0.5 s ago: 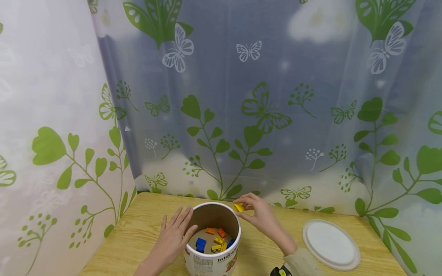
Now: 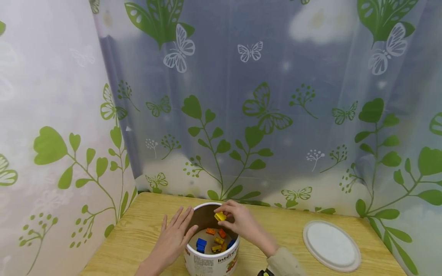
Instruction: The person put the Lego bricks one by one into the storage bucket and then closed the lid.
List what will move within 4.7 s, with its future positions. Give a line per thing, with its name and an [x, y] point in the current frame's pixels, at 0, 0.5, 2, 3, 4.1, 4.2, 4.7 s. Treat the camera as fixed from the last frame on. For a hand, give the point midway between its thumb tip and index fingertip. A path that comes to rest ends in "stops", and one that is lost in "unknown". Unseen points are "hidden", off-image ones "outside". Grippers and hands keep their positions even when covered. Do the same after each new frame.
yellow Lego brick: [220, 217] [214, 223] [213, 244] stops
round white bucket lid: [331, 245] [331, 245] [331, 245] [331, 245] [324, 247] [323, 247] [306, 248]
right hand: [217, 213] [212, 219] [257, 209] [335, 227] [343, 244] [341, 244] [327, 246]

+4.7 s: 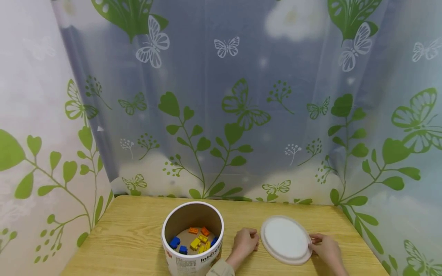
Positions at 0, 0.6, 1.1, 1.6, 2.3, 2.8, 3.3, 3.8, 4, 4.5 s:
round white bucket lid: [286, 239] [277, 239] [283, 220] [283, 207] [253, 199] [222, 201] [204, 206] [200, 201] [199, 197] [195, 207]
left hand: [257, 228] [252, 231] [256, 212] [253, 197] [224, 190] [195, 193] [177, 195] [171, 194] stops
right hand: [305, 235] [298, 236] [305, 216] [306, 202] [277, 192] [247, 195] [232, 200] [229, 199] [229, 197] [222, 196]

